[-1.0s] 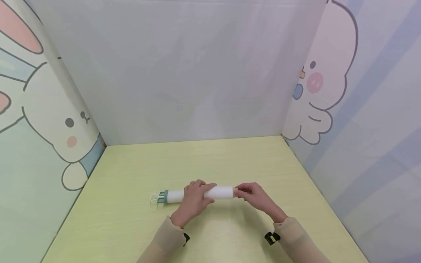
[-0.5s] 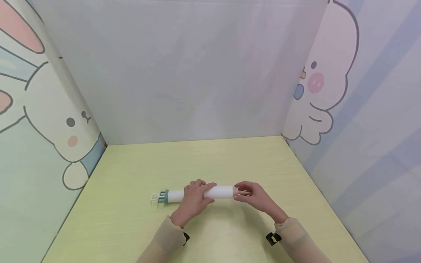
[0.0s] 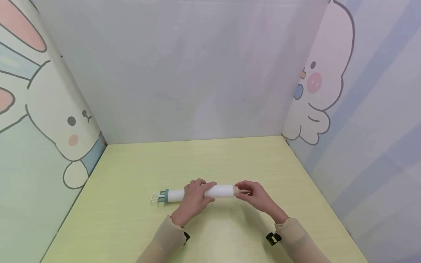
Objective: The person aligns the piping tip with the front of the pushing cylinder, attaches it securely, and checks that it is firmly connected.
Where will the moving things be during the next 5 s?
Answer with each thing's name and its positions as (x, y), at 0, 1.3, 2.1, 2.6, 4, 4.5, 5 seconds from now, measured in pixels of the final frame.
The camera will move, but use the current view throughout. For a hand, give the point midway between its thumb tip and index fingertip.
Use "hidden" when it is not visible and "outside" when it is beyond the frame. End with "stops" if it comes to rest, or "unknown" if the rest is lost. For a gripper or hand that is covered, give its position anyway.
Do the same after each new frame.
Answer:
white pushing cylinder: (214, 191) (216, 191) (214, 189) (213, 189) (214, 188) (218, 188) (226, 186)
pale pink piping tip: (239, 191) (239, 191) (239, 188) (236, 187) (238, 187) (241, 187) (248, 186)
left hand: (216, 195) (217, 194) (215, 192) (214, 191) (215, 191) (219, 191) (227, 189)
right hand: (236, 194) (237, 193) (236, 191) (232, 190) (234, 190) (238, 191) (244, 189)

